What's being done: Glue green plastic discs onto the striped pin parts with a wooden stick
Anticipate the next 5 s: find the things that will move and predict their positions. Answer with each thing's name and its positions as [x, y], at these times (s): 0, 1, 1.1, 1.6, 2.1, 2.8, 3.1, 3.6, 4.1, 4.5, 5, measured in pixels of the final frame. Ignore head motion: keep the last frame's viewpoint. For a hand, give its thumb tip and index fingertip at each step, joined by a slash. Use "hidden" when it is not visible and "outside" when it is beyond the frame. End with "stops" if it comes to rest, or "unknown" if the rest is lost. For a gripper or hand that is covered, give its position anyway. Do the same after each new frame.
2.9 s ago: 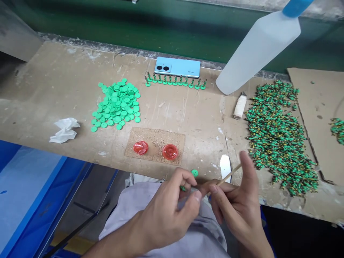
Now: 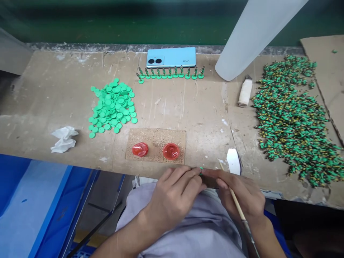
wooden-handled brush stick: [240, 211] [277, 188] [276, 186] [278, 185] [277, 187] [260, 181] stops
small green striped pin figure: [202, 171] [199, 182] [199, 183] [202, 175] [203, 175] [202, 173] [204, 170] stops
left hand: [204, 183]/[202, 181] [198, 182]/[201, 182] [198, 184]/[201, 183] [197, 179]/[205, 178] [198, 179]/[207, 180] [198, 178]/[204, 176] [195, 176]/[207, 171] [198, 176]/[207, 177] [200, 174]/[208, 175] [200, 173]/[207, 173] [200, 175]/[209, 176]
right hand: [214, 180]/[206, 167] [248, 175]/[228, 173] [247, 175]/[228, 173] [241, 175]/[226, 173] [238, 177]/[224, 174] [229, 175]/[223, 176] [230, 174]/[224, 177] [231, 174]/[225, 177] [230, 173]/[226, 176] [230, 174]/[228, 179] [230, 174]/[227, 179]

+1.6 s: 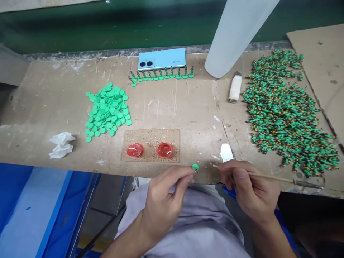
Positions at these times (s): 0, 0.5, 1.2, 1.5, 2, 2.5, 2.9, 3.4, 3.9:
wooden-handled brush stick: [267, 177] [266, 178] [251, 174] stops
left hand: [190, 176]/[198, 174] [192, 176]/[200, 176] [192, 175]/[197, 172] [189, 173]/[200, 168] [192, 173]/[200, 173] [194, 171]/[201, 172] stops
right hand: [232, 169]/[218, 169] [230, 171]/[217, 169] [222, 170]/[216, 171] stops

